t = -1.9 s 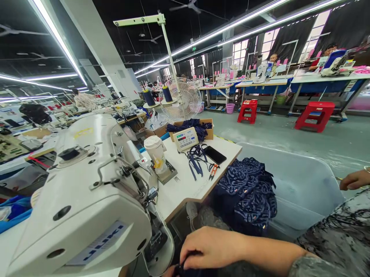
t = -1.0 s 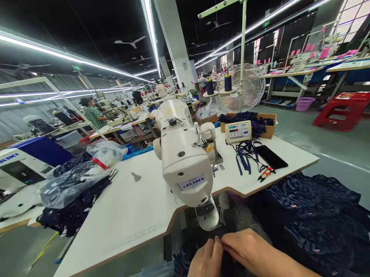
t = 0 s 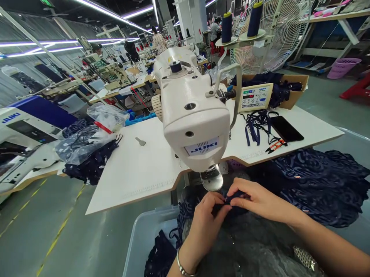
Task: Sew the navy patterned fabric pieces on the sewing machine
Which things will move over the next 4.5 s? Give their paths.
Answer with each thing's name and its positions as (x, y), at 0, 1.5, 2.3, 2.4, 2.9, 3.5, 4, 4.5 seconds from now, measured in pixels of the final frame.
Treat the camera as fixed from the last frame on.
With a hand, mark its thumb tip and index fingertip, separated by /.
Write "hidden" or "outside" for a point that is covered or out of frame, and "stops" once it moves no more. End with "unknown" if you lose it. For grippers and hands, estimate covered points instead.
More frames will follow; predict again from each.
navy patterned bra piece: (223, 209) (228, 210) (224, 207) (225, 208) (226, 210) (227, 209) (219, 201) (223, 198)
left hand: (226, 206)/(224, 208) (223, 206)/(229, 208) (226, 203)/(220, 199) (224, 201)/(219, 199) (218, 205)/(223, 210) (223, 203)/(221, 208) (211, 193)/(203, 186) (213, 196)/(220, 186)
right hand: (231, 198)/(228, 198) (234, 201)/(234, 204) (226, 187)/(226, 190) (226, 186)/(227, 191) (228, 199)/(231, 202) (226, 196)/(227, 198) (215, 180)/(216, 178) (218, 168)/(220, 171)

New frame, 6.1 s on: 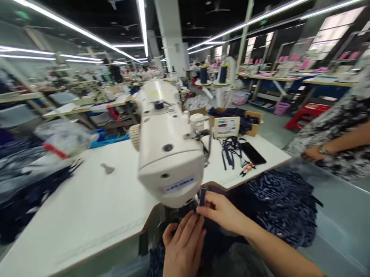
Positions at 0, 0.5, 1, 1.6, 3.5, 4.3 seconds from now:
navy patterned bra piece: (209, 237) (218, 243) (211, 260) (210, 256) (208, 232) (205, 233)
right hand: (198, 211)/(203, 213) (211, 243)/(205, 242) (209, 250)/(205, 247) (218, 245)/(215, 256) (199, 197)/(202, 197) (193, 189)/(190, 188)

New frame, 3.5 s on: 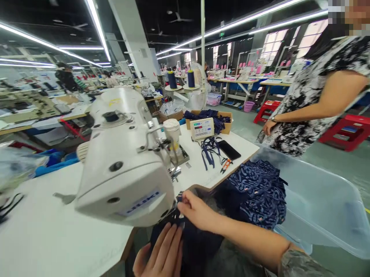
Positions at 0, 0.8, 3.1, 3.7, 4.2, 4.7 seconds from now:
navy patterned bra piece: (191, 242) (189, 243) (184, 264) (202, 250) (196, 250) (198, 255)
left hand: (176, 244)/(184, 227) (182, 238)/(177, 221) outside (189, 265)/(193, 248) (192, 258)/(194, 255) (191, 249)/(184, 232)
right hand: (178, 207)/(182, 206) (172, 199)/(170, 199) (191, 242)/(189, 255) (196, 218)/(202, 231) (191, 224)/(193, 233) (190, 240)/(191, 237)

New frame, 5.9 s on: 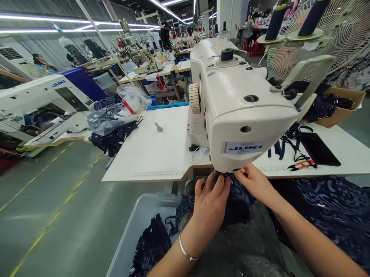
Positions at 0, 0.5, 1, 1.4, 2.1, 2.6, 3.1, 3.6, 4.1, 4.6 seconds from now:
navy patterned bra piece: (232, 202) (236, 199) (237, 197) (238, 196) (236, 198) (239, 195) (236, 196) stops
left hand: (221, 190)/(229, 179) (223, 189)/(230, 177) (223, 187)/(230, 176) (225, 186)/(229, 175) (221, 187)/(227, 176) (237, 195)/(231, 177) (230, 198)/(234, 183) (227, 194)/(231, 180) (226, 193)/(231, 179) (221, 191)/(227, 179)
right hand: (234, 169)/(237, 172) (233, 167)/(233, 167) (234, 168)/(233, 171) (235, 168)/(235, 173) (232, 168)/(233, 172) (235, 167)/(236, 169) (236, 170)/(237, 172) (234, 169)/(234, 168) (234, 169)/(234, 170) (235, 174)/(230, 179)

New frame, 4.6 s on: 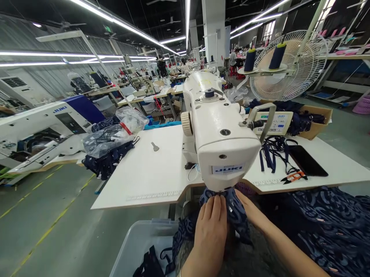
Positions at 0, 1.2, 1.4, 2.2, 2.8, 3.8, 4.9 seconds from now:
navy patterned bra piece: (232, 215) (238, 227) (234, 228) (233, 230) (228, 230) (228, 227) (227, 225)
navy elastic strap: hidden hidden (268, 154) (295, 126) (240, 189) (234, 196) (232, 197)
left hand: (218, 212)/(223, 197) (225, 206)/(228, 207) (225, 202)/(224, 198) (228, 212)/(232, 202) (220, 216)/(230, 208) stops
right hand: (231, 192)/(227, 198) (261, 164)/(257, 169) (263, 156)/(265, 156) (306, 94)/(309, 100) (239, 185)/(238, 183) (232, 190)/(230, 188) (228, 194)/(224, 183)

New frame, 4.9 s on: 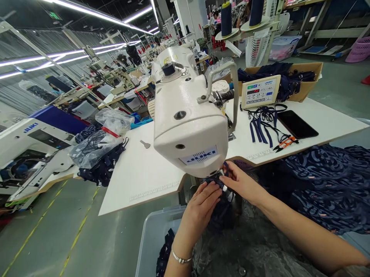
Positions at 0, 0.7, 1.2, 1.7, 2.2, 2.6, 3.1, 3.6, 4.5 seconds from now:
navy patterned bra piece: (221, 206) (222, 208) (225, 209) (230, 206) (230, 206) (230, 207) (227, 207) stops
left hand: (215, 200)/(223, 191) (217, 199)/(224, 191) (221, 197)/(224, 187) (224, 190)/(221, 178) (224, 190)/(220, 177) (224, 192)/(217, 179) (225, 194)/(220, 180) (226, 191)/(221, 177) (219, 191)/(217, 178)
right hand: (220, 176)/(216, 166) (220, 175)/(217, 170) (219, 167)/(215, 161) (212, 162)/(206, 159) (213, 161)/(207, 158) (213, 162)/(206, 159) (214, 162)/(206, 161) (214, 160)/(210, 160) (226, 182)/(230, 186)

